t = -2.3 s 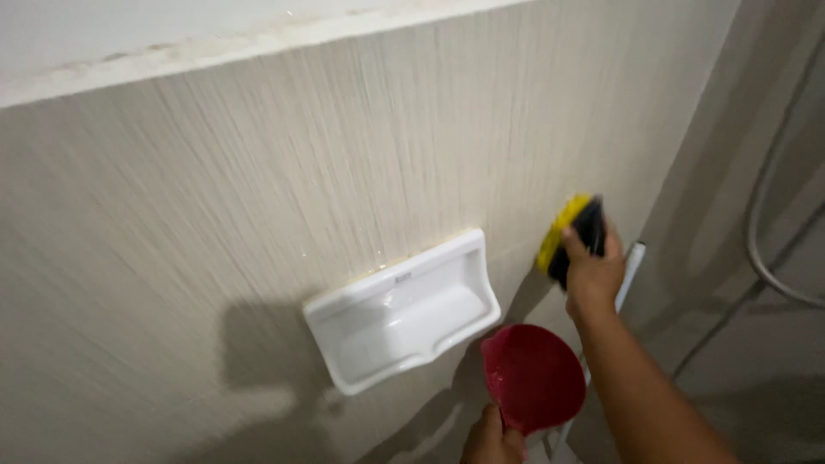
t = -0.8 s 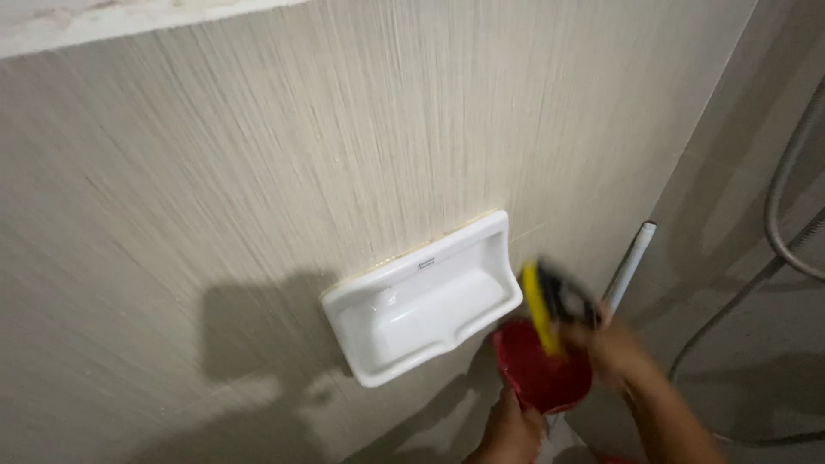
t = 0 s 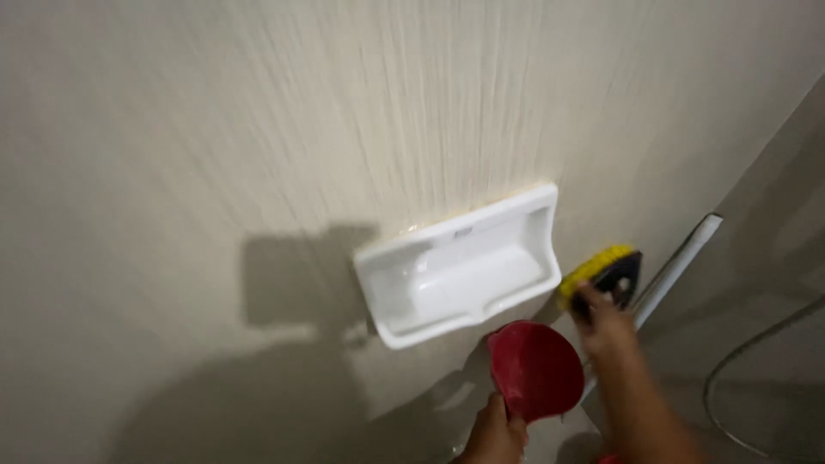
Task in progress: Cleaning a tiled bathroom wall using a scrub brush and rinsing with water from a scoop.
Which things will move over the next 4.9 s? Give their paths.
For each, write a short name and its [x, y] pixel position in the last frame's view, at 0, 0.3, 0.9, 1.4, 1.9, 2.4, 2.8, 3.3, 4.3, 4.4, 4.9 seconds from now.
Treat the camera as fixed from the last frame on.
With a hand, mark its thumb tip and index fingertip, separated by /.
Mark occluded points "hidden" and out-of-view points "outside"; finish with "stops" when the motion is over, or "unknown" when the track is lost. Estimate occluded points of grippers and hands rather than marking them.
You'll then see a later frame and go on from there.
yellow and black scrub brush: [603, 277] [554, 347] [513, 393] [512, 306] [474, 302] [507, 318] [480, 375] [506, 307] [492, 312] [471, 340] [481, 324]
red plastic water scoop: [535, 370] [515, 370] [524, 374] [488, 374] [450, 371] [458, 374] [464, 375] [467, 369] [467, 376] [460, 378] [471, 355]
left hand: [517, 415]/[511, 407] [515, 416]/[508, 407] [518, 442]/[499, 429] [482, 424]/[475, 417] [445, 424]/[438, 417] [445, 425]/[435, 416] [464, 437]/[446, 416] [460, 420]/[448, 410] [451, 428]/[435, 410] [452, 426]/[437, 413] [457, 410]/[446, 400]
right hand: [584, 288]/[591, 286] [553, 339]/[547, 343] [504, 386]/[509, 365] [516, 301]/[526, 295] [461, 302]/[489, 278] [505, 305]/[529, 300] [471, 364]/[490, 351] [504, 287]/[516, 278] [493, 305]/[508, 300] [466, 331]/[479, 326] [490, 317]/[484, 312]

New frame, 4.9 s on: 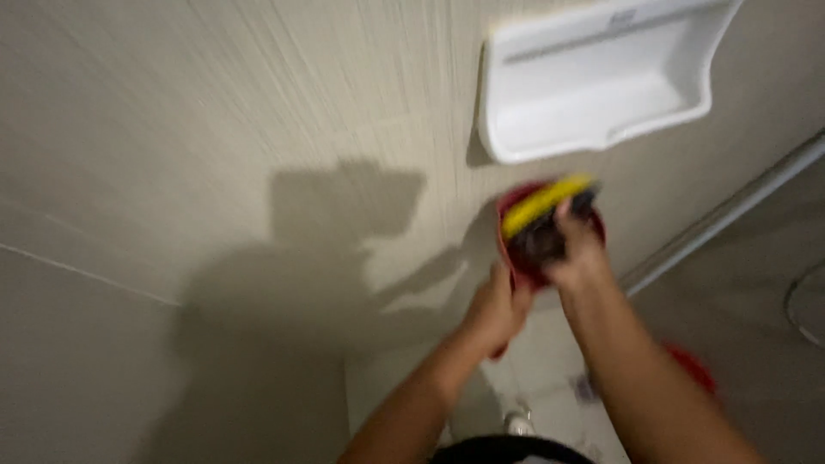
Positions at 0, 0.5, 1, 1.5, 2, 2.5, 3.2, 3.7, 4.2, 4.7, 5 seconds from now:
yellow and black scrub brush: [549, 215] [547, 194] [553, 252] [546, 250] [475, 209] [580, 204] [527, 246] [608, 179] [558, 241] [537, 280] [565, 194]
red plastic water scoop: [544, 240] [551, 266] [546, 236] [530, 274] [533, 270] [505, 273] [517, 281] [518, 269] [527, 274] [549, 267] [530, 273]
left hand: [527, 291]/[514, 284] [530, 293]/[525, 286] [524, 296]/[510, 284] [520, 316]/[508, 302] [496, 334]/[488, 313] [492, 311]/[487, 317] [510, 317]/[508, 315] [502, 313]/[501, 313] [513, 316]/[509, 315] [535, 330]/[521, 313] [522, 311]/[517, 310]
right hand: [561, 206]/[551, 205] [594, 163]/[576, 155] [576, 226]/[571, 234] [563, 231]/[557, 227] [466, 220]/[517, 181] [583, 194]/[594, 184] [531, 230]/[530, 231] [592, 166]/[637, 152] [560, 229]/[577, 220] [551, 256]/[541, 268] [552, 187]/[584, 171]

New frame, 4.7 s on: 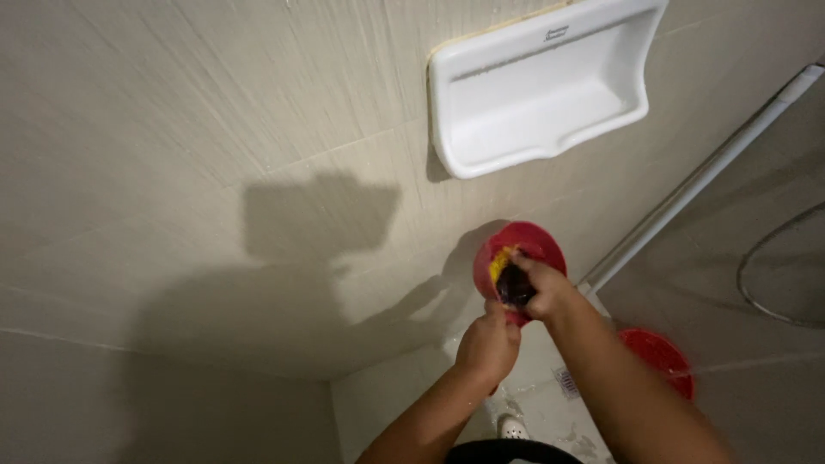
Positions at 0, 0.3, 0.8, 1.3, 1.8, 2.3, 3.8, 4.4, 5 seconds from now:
yellow and black scrub brush: [511, 277] [528, 192] [519, 190] [503, 270] [460, 247] [483, 204] [543, 334] [585, 389] [636, 421]
red plastic water scoop: [520, 264] [502, 272] [499, 274] [482, 273] [474, 295] [453, 295] [517, 331] [569, 374] [620, 404]
left hand: [512, 328]/[497, 312] [497, 311]/[493, 309] [492, 313]/[490, 312] [483, 314]/[468, 304] [468, 323]/[455, 310] [445, 339]/[441, 333] [501, 369]/[498, 364] [544, 396]/[536, 395] [591, 418]/[577, 419]
right hand: [521, 252]/[513, 265] [514, 186]/[544, 168] [528, 171]/[570, 161] [499, 250]/[503, 248] [453, 235]/[460, 239] [463, 215]/[510, 182] [539, 322]/[547, 316] [589, 375]/[581, 377] [649, 427]/[649, 423]

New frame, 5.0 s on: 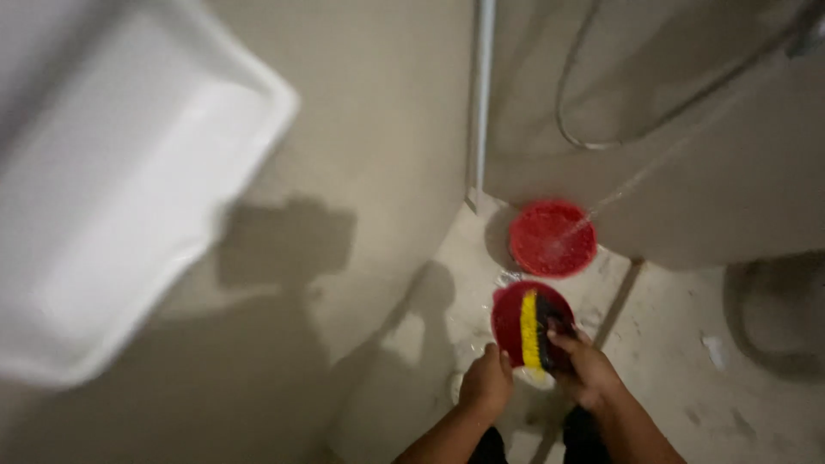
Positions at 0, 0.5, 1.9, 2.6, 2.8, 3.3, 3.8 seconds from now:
yellow and black scrub brush: [541, 330] [557, 332] [593, 307] [579, 299] [574, 299] [543, 316] [520, 305]
red plastic water scoop: [523, 324] [534, 306] [550, 250] [552, 264] [548, 266] [524, 285] [525, 293]
left hand: [506, 353]/[498, 360] [520, 334]/[518, 343] [542, 277]/[546, 283] [540, 279]/[534, 278] [537, 283]/[535, 284] [507, 305]/[506, 314] [502, 317]/[499, 321]
right hand: [552, 332]/[554, 322] [572, 337]/[570, 326] [603, 320]/[606, 305] [589, 308]/[591, 294] [586, 310]/[590, 294] [563, 321]/[566, 300] [527, 303]/[537, 284]

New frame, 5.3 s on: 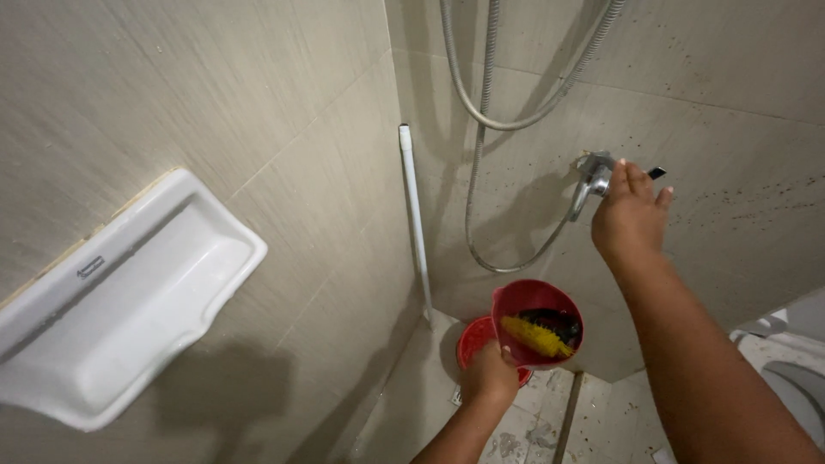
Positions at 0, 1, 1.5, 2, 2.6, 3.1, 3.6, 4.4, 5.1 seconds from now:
yellow and black scrub brush: [541, 333] [540, 338] [533, 335] [553, 305] [558, 297] [555, 300] [548, 308] [459, 375] [395, 384]
red plastic water scoop: [536, 324] [537, 328] [529, 326] [548, 297] [549, 287] [549, 294] [543, 300] [465, 368] [370, 386]
left hand: [507, 346]/[509, 356] [507, 351]/[507, 357] [502, 344]/[506, 340] [517, 322]/[517, 329] [525, 311]/[522, 322] [520, 314]/[519, 325] [512, 326]/[516, 339] [437, 401]/[432, 410] [347, 427]/[347, 439]
right hand: [617, 201]/[622, 164] [607, 206]/[619, 164] [581, 212]/[622, 170] [567, 222]/[613, 179] [557, 217]/[600, 172] [557, 218]/[591, 168] [557, 223]/[583, 173] [443, 377]/[464, 370] [381, 364]/[394, 361]

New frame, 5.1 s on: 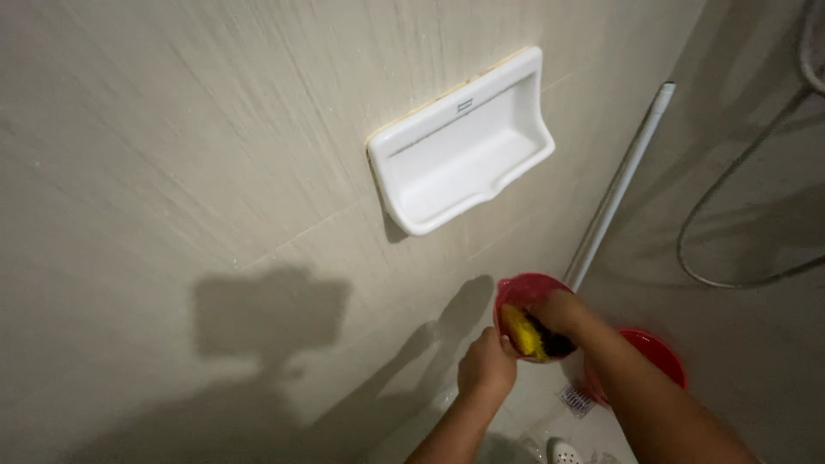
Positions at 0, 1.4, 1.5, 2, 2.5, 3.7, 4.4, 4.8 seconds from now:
yellow and black scrub brush: [532, 331] [519, 208] [555, 181] [550, 191] [535, 203] [429, 245] [513, 225] [476, 299]
red plastic water scoop: [535, 316] [528, 270] [526, 269] [525, 275] [514, 274] [485, 303] [481, 302] [476, 293]
left hand: [506, 338]/[499, 347] [510, 301]/[505, 304] [509, 298]/[506, 303] [504, 302]/[502, 309] [498, 302]/[496, 309] [469, 341]/[461, 339] [465, 334]/[464, 345] [475, 334]/[467, 341]
right hand: [528, 308]/[537, 313] [506, 210]/[549, 176] [534, 195]/[575, 171] [540, 191]/[575, 179] [528, 198]/[558, 192] [429, 259]/[443, 232] [502, 227]/[516, 220] [469, 280]/[470, 289]

